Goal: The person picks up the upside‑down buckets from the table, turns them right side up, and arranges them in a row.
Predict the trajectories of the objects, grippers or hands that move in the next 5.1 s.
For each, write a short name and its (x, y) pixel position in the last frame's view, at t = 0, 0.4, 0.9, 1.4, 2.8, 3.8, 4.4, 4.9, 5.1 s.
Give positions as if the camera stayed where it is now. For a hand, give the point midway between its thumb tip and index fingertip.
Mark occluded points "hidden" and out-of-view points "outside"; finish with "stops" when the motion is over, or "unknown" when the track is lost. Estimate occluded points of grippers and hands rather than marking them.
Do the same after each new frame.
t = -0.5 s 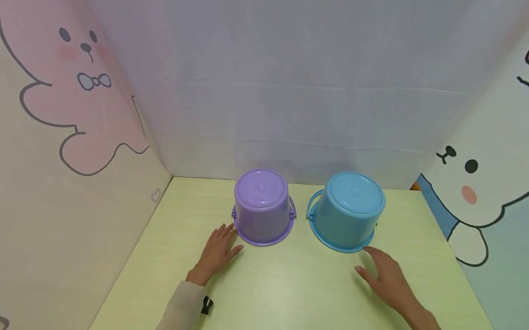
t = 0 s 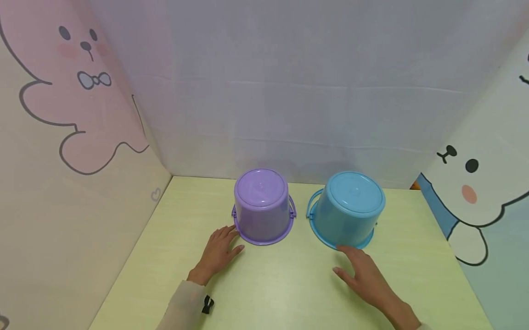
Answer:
right hand: (334, 257) (315, 252) (300, 246) (290, 245) (283, 239) stops

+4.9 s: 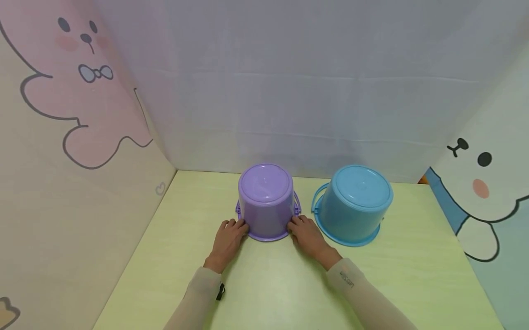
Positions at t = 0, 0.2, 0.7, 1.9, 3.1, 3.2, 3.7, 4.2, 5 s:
purple plastic bucket: (267, 203) (267, 201) (268, 197) (269, 192) (270, 188) (270, 188) (269, 185) stops
left hand: (245, 234) (246, 235) (247, 234) (248, 228) (246, 220) (245, 220) (245, 217) stops
right hand: (289, 233) (289, 233) (290, 231) (294, 223) (295, 215) (295, 215) (294, 211) stops

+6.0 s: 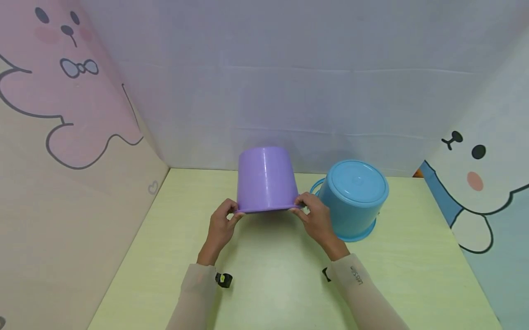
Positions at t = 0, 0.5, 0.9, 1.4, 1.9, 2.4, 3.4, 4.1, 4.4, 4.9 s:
purple plastic bucket: (267, 182) (267, 184) (267, 185) (268, 190) (268, 194) (267, 194) (267, 195) (267, 198) stops
right hand: (291, 208) (291, 208) (292, 208) (290, 207) (291, 205) (296, 205) (302, 209) stops

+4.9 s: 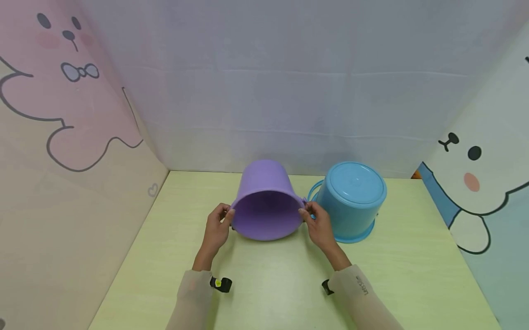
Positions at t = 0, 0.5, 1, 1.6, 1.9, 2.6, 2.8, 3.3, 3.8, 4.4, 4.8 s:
left hand: (233, 212) (232, 212) (232, 212) (231, 210) (231, 207) (230, 207) (230, 206) (230, 203) (229, 199) stops
right hand: (300, 211) (299, 212) (299, 211) (299, 210) (299, 207) (300, 204) (300, 201) (303, 197) (303, 194) (303, 195) (303, 190)

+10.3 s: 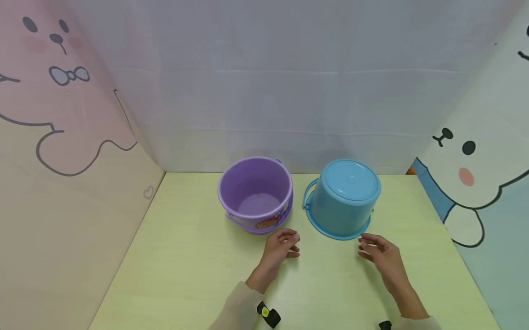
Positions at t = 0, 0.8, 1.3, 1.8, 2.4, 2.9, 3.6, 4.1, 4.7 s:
left hand: (297, 236) (309, 227) (313, 226) (315, 226) (317, 227) stops

